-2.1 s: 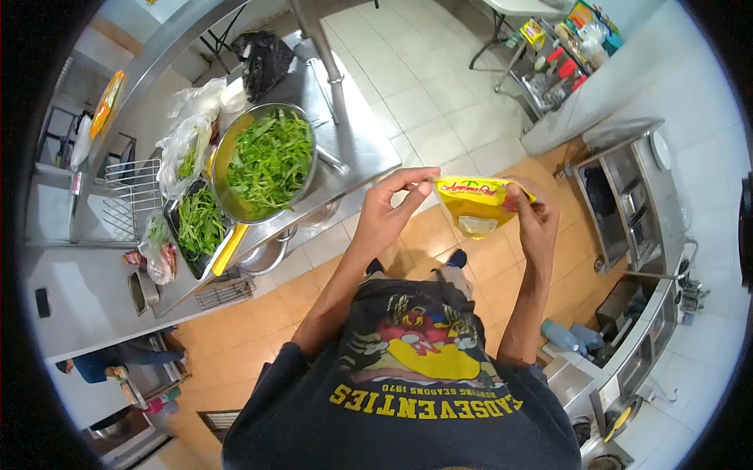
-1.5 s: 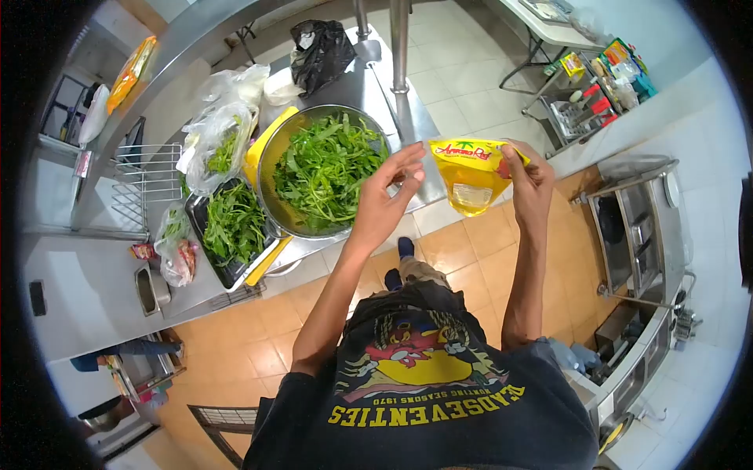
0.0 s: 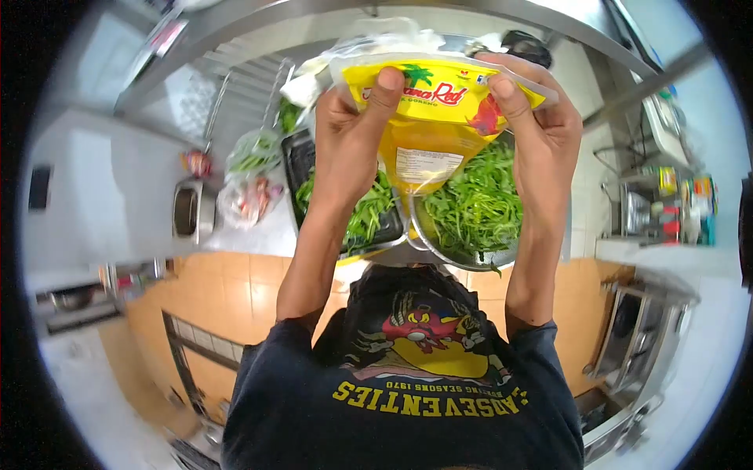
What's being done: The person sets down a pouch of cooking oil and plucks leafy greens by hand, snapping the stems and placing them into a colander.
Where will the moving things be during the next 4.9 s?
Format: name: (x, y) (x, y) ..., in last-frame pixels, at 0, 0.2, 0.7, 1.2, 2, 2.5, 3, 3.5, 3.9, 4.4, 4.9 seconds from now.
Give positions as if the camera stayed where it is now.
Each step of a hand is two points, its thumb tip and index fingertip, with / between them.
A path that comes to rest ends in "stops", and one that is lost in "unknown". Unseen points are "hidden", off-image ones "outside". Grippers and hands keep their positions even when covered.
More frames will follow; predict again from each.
yellow cooking oil pouch: (433, 117) (344, 137) (207, 163) (161, 155) (181, 156) (187, 161) stops
left hand: (396, 73)/(411, 85) (284, 108)/(311, 111) (157, 158)/(175, 147) (131, 164)/(141, 157) (157, 167)/(164, 161) (164, 169)/(166, 162) (157, 170)/(151, 163) (184, 170)/(180, 158) (284, 169)/(285, 154) (449, 209)/(456, 199) (506, 220)/(505, 206)
right hand: (497, 80)/(486, 61) (390, 102)/(380, 84) (204, 127)/(208, 127) (155, 128)/(156, 125) (169, 130)/(170, 130) (176, 133)/(176, 128) (228, 136)/(229, 128) (334, 161)/(336, 154) (407, 185)/(405, 176) (511, 204)/(507, 195) (542, 207)/(539, 199)

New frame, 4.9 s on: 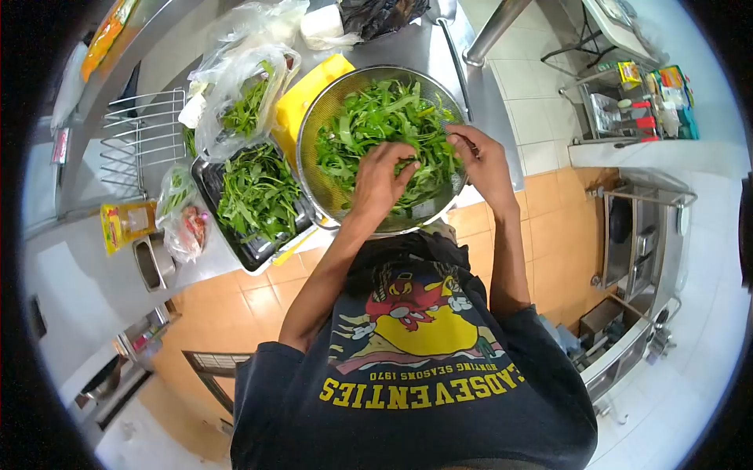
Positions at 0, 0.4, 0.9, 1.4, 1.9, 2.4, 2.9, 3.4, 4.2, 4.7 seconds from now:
long leafy green stem: hidden hidden (398, 112) (398, 134) (487, 109) (459, 154) (451, 146) (444, 139) (404, 133) (397, 139)
left hand: (417, 166)/(410, 151) (405, 150)/(384, 138) (387, 134)/(361, 118) (394, 142)/(381, 121) (370, 148)/(350, 116) (451, 173)/(457, 146) (431, 161)/(431, 145) (429, 154)/(425, 144) (394, 142)/(400, 146) (383, 151)/(388, 152)
right hand: (454, 140)/(449, 130) (455, 122)/(448, 114) (425, 136)/(420, 113) (418, 143)/(416, 130) (483, 103)/(481, 101) (485, 138)/(473, 136) (470, 138)/(451, 133) (456, 133)/(442, 124) (402, 135)/(401, 132) (396, 144)/(400, 139)

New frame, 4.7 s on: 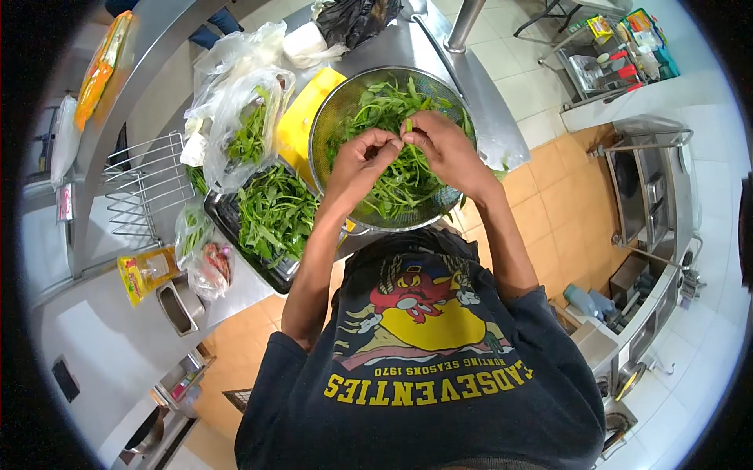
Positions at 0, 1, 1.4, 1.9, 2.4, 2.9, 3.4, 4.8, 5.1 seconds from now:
long leafy green stem: (407, 132) (426, 117) (417, 111) (406, 114) (393, 122) (397, 124) (393, 132) (456, 129) (446, 132)
left hand: (396, 145)/(401, 146) (251, 135)/(242, 128) (343, 123)/(339, 107) (402, 132)/(396, 112) (376, 125)/(368, 111) (377, 140)/(372, 130) (382, 143)/(379, 133) (250, 179)/(255, 170) (248, 209)/(243, 199)
right hand: (408, 135)/(410, 130) (432, 103)/(425, 99) (427, 95)/(421, 88) (415, 114)/(410, 109) (415, 138)/(416, 131) (425, 125)/(422, 109) (406, 138)/(404, 125) (447, 111)/(446, 99) (435, 109)/(435, 96)

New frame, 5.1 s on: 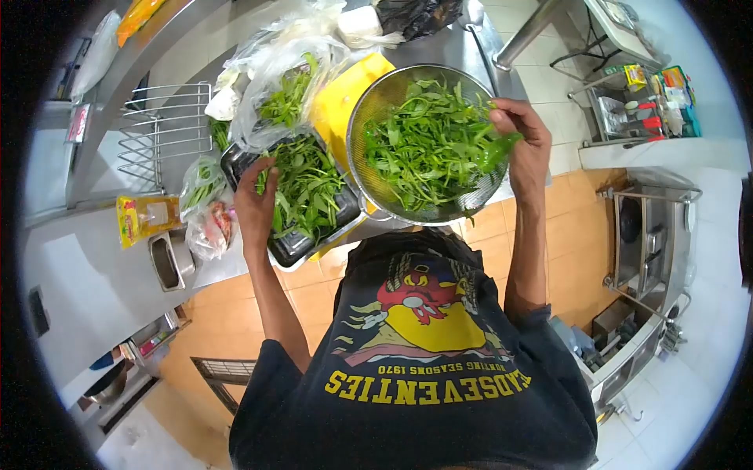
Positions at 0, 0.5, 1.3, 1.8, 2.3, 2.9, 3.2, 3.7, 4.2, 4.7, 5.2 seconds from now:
long leafy green stem: (495, 139) (487, 143) (442, 132) (438, 130) (434, 143) (456, 143) (483, 133) (439, 128) (441, 129) (430, 121) (435, 128)
left hand: (274, 171)/(270, 160) (414, 131)/(415, 120) (436, 135)/(432, 127) (418, 130)/(416, 123) (423, 146)/(423, 133) (397, 126)/(401, 123) (298, 145)/(300, 135) (319, 148)/(317, 134) (431, 130)/(429, 120) (405, 117)/(407, 108) (417, 133)/(416, 124)
right hand: (491, 115)/(493, 103) (482, 121)/(479, 109) (453, 135)/(447, 123) (445, 139)/(444, 128) (443, 146)/(441, 136) (457, 131)/(457, 121) (486, 127)/(484, 112) (452, 128)/(445, 110) (451, 133)/(448, 120) (451, 132)/(446, 122) (460, 134)/(451, 122)

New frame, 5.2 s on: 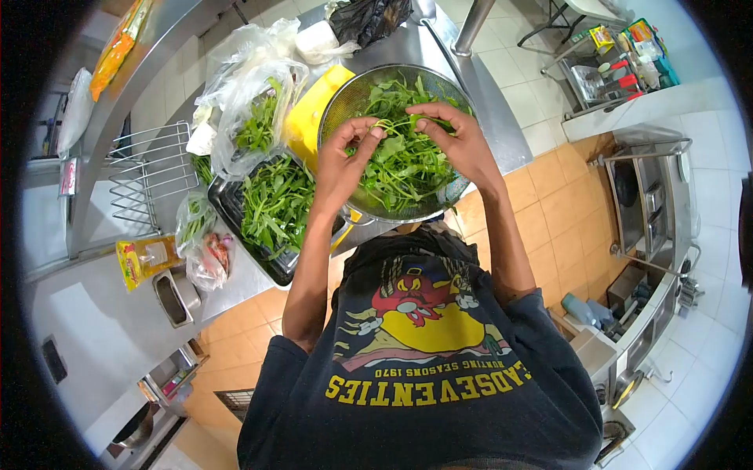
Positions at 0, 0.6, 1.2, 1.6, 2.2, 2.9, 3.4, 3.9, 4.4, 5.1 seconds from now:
long leafy green stem: (395, 125) (393, 135) (408, 127) (438, 99) (414, 121) (406, 119) (405, 121) (436, 106) (418, 116) (419, 119)
left hand: (379, 133)/(377, 125) (391, 139)/(385, 125) (380, 136)/(375, 122) (277, 161)/(271, 149) (243, 181)/(237, 172) (404, 140)/(402, 128) (397, 139)/(393, 127) (255, 173)/(254, 163) (309, 195)/(306, 183) (306, 156)/(302, 147)
right hand: (420, 126)/(410, 116) (405, 138)/(407, 127) (418, 123)/(415, 116) (446, 108)/(444, 92) (429, 117)/(428, 109) (415, 129)/(409, 117) (421, 125)/(418, 118) (454, 111)/(451, 103) (433, 118)/(428, 111) (434, 122)/(428, 113)

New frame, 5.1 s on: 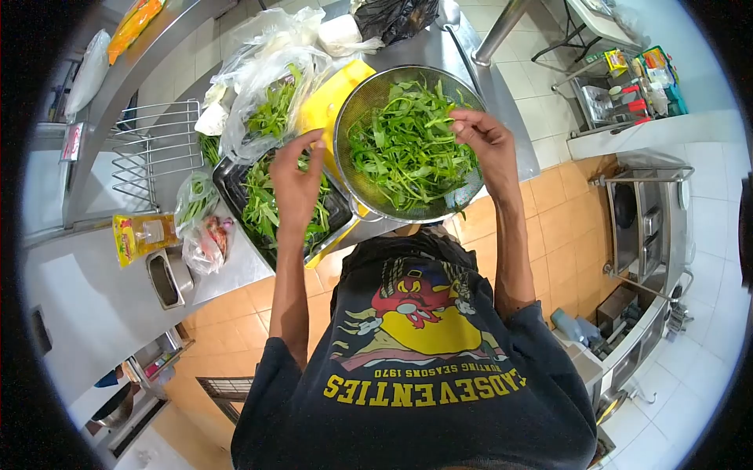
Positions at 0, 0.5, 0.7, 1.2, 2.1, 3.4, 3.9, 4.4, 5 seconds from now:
long leafy green stem: (441, 122) (430, 138) (424, 134) (416, 134) hidden hidden hidden hidden hidden
small leafy green sprig: hidden hidden hidden hidden hidden hidden (421, 93) (483, 81) (428, 121)
left hand: (324, 145)/(321, 136) (424, 146)/(423, 132) (417, 140)/(414, 133) (397, 131)/(400, 128) (279, 180)/(276, 172) (389, 104)/(389, 97) (379, 119)/(379, 110) (391, 94)/(392, 83) (420, 131)/(420, 124)
right hand: (455, 126)/(450, 117) (436, 139)/(434, 124) (432, 142)/(431, 124) (430, 140)/(430, 131) (444, 141)/(442, 128) (435, 113)/(433, 102) (431, 97)/(429, 92) (470, 82)/(463, 74) (435, 123)/(430, 114)

